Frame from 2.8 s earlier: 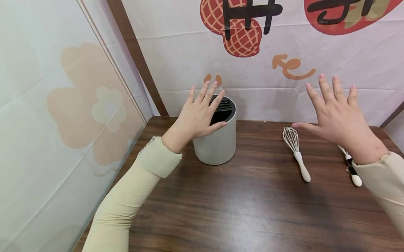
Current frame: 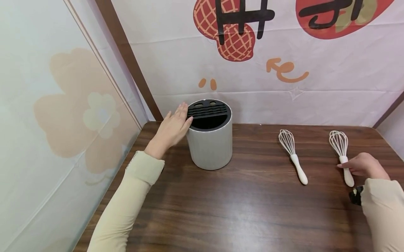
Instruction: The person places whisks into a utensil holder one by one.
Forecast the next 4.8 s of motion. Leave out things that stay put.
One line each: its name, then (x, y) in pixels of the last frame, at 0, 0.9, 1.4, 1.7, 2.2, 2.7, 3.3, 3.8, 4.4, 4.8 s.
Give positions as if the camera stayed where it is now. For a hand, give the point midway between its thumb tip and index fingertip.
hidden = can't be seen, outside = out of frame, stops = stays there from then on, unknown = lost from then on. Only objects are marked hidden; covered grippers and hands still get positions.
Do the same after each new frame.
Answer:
gray cylindrical utensil holder with black top: (210, 136) (210, 136) (210, 136) (210, 136) (210, 136) (210, 136) (212, 135) (214, 135) (222, 135) (225, 136)
white whisk: hidden hidden (345, 147) (342, 144) (341, 141) (341, 139) (339, 138) (339, 139) (343, 138) (338, 136)

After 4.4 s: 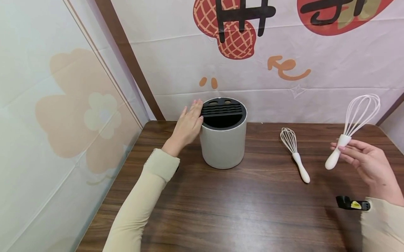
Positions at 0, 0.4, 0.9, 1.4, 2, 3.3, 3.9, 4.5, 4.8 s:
gray cylindrical utensil holder with black top: (223, 134) (226, 135) (230, 135) (234, 135) (241, 136) (252, 137) (258, 137) (262, 137) (264, 137)
white whisk: (346, 136) (341, 134) (332, 130) (331, 129) (330, 129) (328, 126) (325, 124) (326, 120) (326, 115)
right hand: (330, 144) (326, 143) (318, 139) (317, 138) (316, 137) (312, 136) (309, 133) (310, 130) (308, 126)

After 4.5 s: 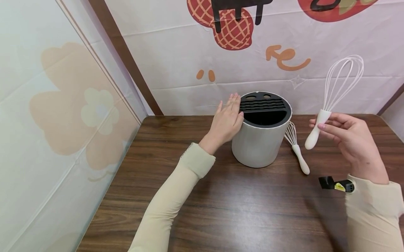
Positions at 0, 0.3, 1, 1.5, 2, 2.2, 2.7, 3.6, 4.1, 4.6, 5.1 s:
white whisk: (326, 111) (326, 106) (293, 89) (278, 82) (266, 92) (261, 100) (255, 113) (255, 117) stops
right hand: (310, 122) (308, 118) (277, 102) (261, 93) (250, 100) (247, 103) (247, 107) (250, 110) (260, 107) (277, 108) (293, 114)

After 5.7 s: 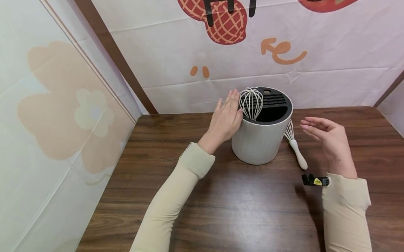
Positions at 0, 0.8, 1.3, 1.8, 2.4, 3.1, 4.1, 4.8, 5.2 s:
white whisk: (293, 141) (293, 141) (293, 142) (293, 141) (299, 140) (304, 139) (305, 137) (307, 132) (309, 126)
right hand: (296, 122) (289, 138) (287, 145) (285, 150) (289, 148) (293, 145) (295, 144) (297, 140) (299, 135)

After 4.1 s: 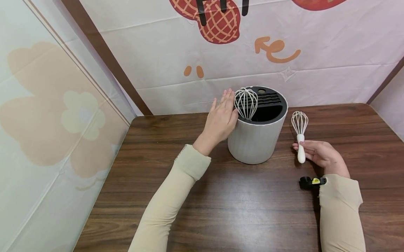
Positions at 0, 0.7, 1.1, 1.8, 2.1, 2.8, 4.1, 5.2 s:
white whisk: (300, 137) (302, 131) (305, 126) (311, 116) (312, 110) (311, 102) (297, 85) (283, 74)
right hand: (291, 142) (292, 138) (294, 134) (299, 127) (300, 121) (297, 112) (283, 96) (268, 84)

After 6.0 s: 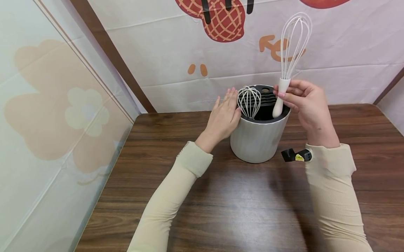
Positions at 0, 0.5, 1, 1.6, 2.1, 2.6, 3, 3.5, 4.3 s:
white whisk: (285, 79) (286, 81) (285, 85) (284, 93) (284, 98) (283, 101) (282, 104) (280, 108) (278, 110)
right hand: (271, 88) (272, 90) (271, 89) (273, 88) (274, 88) (277, 88) (277, 88) (279, 87) (283, 86)

